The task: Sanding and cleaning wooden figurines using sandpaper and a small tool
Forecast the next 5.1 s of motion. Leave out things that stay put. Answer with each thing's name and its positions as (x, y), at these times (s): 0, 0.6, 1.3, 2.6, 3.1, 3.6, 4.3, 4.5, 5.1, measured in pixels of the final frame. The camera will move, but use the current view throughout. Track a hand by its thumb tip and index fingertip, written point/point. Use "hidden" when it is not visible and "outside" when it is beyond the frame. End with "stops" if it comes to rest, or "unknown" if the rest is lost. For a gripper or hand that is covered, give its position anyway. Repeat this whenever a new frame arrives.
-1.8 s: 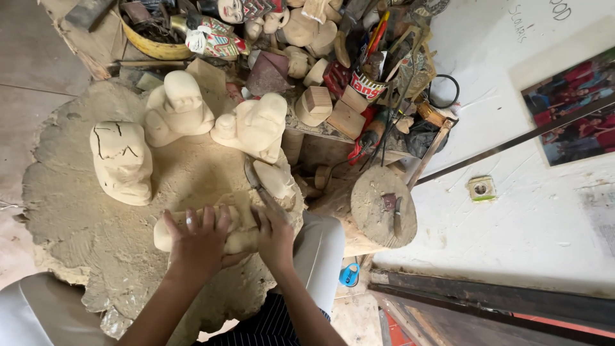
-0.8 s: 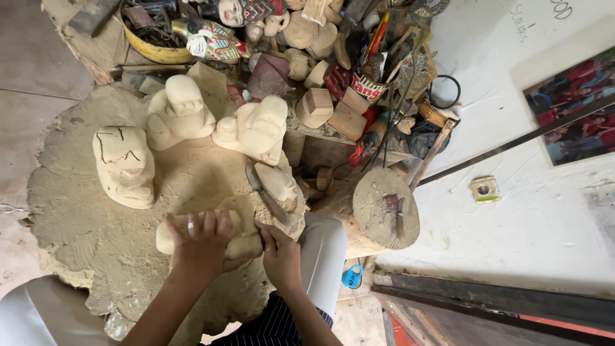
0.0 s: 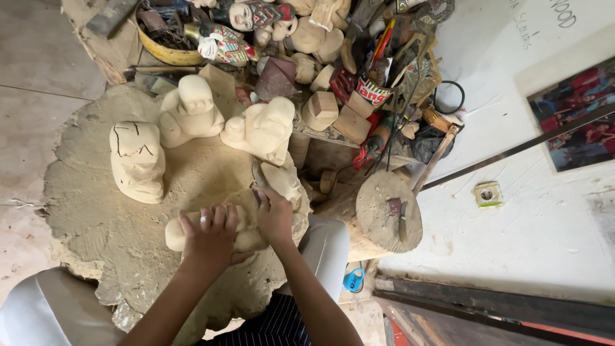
sandpaper piece with blue and white backing: (257, 193) (256, 193) hidden hidden hidden hidden hidden hidden (276, 190)
left hand: (248, 257)/(230, 208) (249, 257)/(231, 206) (245, 256)/(229, 209) (246, 260)/(234, 210) (243, 259)/(233, 211) (251, 255)/(232, 207) (249, 260)/(235, 210) (248, 261)/(234, 210) (229, 262)/(218, 224)
right hand: (261, 192)/(252, 186) (259, 193)/(253, 186) (263, 213)/(257, 211) (267, 228)/(259, 216) (266, 227)/(258, 219) (263, 213)/(257, 209) (264, 226)/(257, 215) (266, 213)/(256, 210) (282, 185)/(277, 177)

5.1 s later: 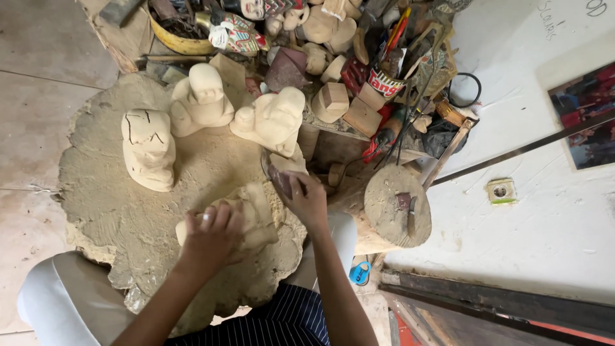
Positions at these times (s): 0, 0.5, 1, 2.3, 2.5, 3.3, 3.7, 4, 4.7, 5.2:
pale wooden seated figurine: (231, 223) (224, 227) (221, 225) (222, 210) (238, 200) (234, 224) (227, 258) (245, 251) (244, 242) (203, 223)
sandpaper piece with blue and white backing: (283, 183) (275, 197) (265, 214) stops
left hand: (236, 254)/(225, 216) (217, 248)/(210, 216) (219, 215)/(239, 203) (200, 190)/(186, 153) (221, 208)/(195, 162) (222, 231)/(219, 178) (225, 196)/(235, 192) (187, 183)/(210, 205) (202, 194)/(214, 188) (136, 198)/(149, 183)
right hand: (289, 178)/(285, 170) (248, 221)/(251, 194) (246, 226)/(234, 212) (266, 205)/(270, 184) (276, 209)/(294, 200) (274, 221)/(263, 210) (253, 229)/(247, 221) (273, 218)/(251, 213) (287, 230)/(277, 207) (280, 274)/(251, 229)

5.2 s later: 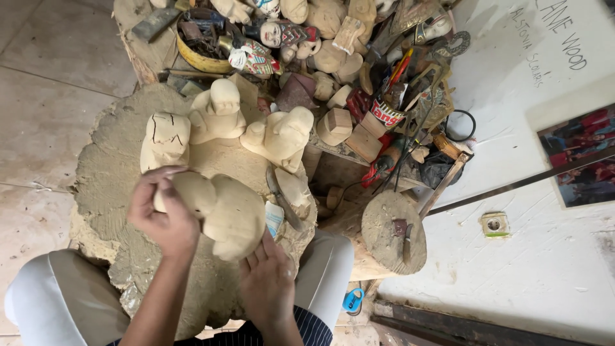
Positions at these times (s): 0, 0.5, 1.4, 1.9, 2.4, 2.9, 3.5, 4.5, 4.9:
pale wooden seated figurine: (219, 211) (222, 212) (221, 206) (233, 209) (224, 215) (231, 193) (237, 130) (238, 107) (224, 116)
pale wooden figurine with hands at its face: (218, 112) (218, 112) (218, 112) (215, 108) (225, 99) (313, 162) (305, 224) (246, 233) (243, 235)
left hand: (165, 180)/(175, 169) (223, 197)/(223, 187) (240, 239)/(229, 181) (246, 232)/(233, 186) (219, 244)/(204, 190) (221, 223)/(197, 184) (237, 155)/(206, 133) (234, 135)/(206, 106) (223, 151)/(195, 122)
right hand: (286, 265)/(260, 225) (208, 264)/(250, 190) (257, 208)/(243, 193) (217, 112)/(215, 74) (230, 104)/(248, 70) (334, 171)/(372, 147) (315, 230)/(344, 206) (247, 240)/(269, 207) (239, 242)/(260, 209)

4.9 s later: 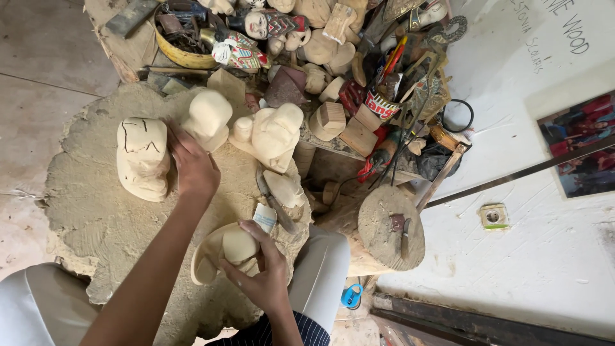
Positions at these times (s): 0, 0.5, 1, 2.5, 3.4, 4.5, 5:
pale wooden figurine with hands at its face: (227, 252) (193, 249) (170, 241) (119, 242) (106, 241) (105, 243) (96, 246)
curved carving knife: (275, 204) (275, 204) (274, 203) (272, 229) (258, 198) (256, 210) (255, 223)
left hand: (207, 157)/(173, 127) (209, 299)/(190, 212) (175, 254)/(141, 214) (111, 236)/(62, 218) (97, 235)/(45, 213) (97, 237)/(44, 219) (84, 240)/(27, 226)
right hand: (222, 261)/(244, 224) (181, 276)/(198, 213) (278, 221)/(290, 221) (284, 238)/(267, 214) (280, 210)/(260, 193) (286, 213)/(267, 206) (283, 221)/(265, 217)

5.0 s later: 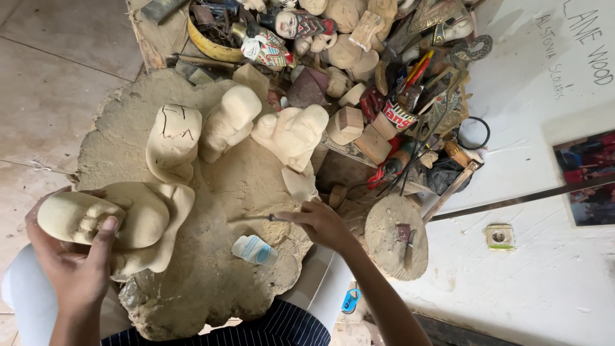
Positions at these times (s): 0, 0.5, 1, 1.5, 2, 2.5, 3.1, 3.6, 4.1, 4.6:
pale wooden figurine with hands at its face: (119, 225) (120, 226) (133, 224) (131, 227) (137, 227) stops
sandpaper piece with blue and white backing: (255, 251) (255, 251) (255, 251) (259, 250) (297, 250) stops
curved carving knife: (269, 218) (278, 210) (292, 245) (262, 268) (255, 284) (262, 272) (278, 243) (275, 238) (282, 257) (290, 248)
left hand: (111, 218)/(60, 198) (114, 220)/(62, 197) (128, 218)/(80, 194) (124, 221)/(75, 200) (131, 220)/(84, 198) (134, 219)/(88, 197) stops
right hand: (295, 219)/(279, 213) (301, 215)/(285, 206) (303, 260)/(292, 240) (265, 281)/(263, 260) (263, 299)/(259, 278) (270, 286)/(267, 266) (285, 254)/(282, 240) (279, 252)/(277, 234) (294, 270)/(288, 259) (300, 259)/(298, 244)

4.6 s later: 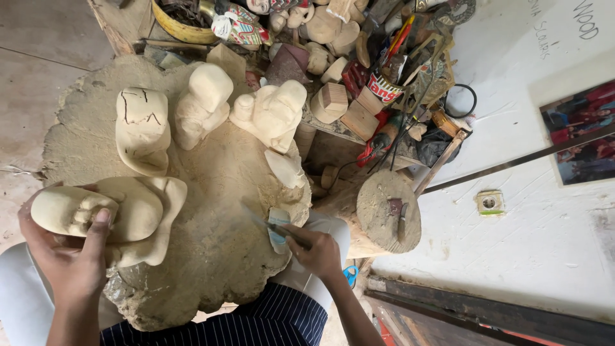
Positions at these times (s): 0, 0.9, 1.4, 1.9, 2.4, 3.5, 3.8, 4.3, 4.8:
pale wooden figurine with hands at its face: (112, 216) (175, 215) (204, 199) (211, 216) (195, 206) (203, 201) (204, 209) stops
sandpaper piece with blue and white backing: (279, 229) (286, 226) (289, 224) (296, 210) (162, 201) (174, 172) (125, 232) (156, 239) (152, 249)
curved carving knife: (273, 227) (269, 183) stops
left hand: (105, 209)/(53, 192) (181, 217)/(144, 177) (218, 192)/(186, 159) (217, 184)/(230, 197) (188, 179)/(183, 154) (181, 185)/(204, 161) (184, 188)/(202, 160) stops
right hand: (289, 239)/(286, 225) (261, 242)/(277, 217) (275, 231)/(282, 212) (297, 215)/(293, 206) (206, 196)/(194, 178) (213, 185)/(203, 198) (216, 214)/(209, 192) (220, 211)/(214, 194) (222, 215)/(215, 200)

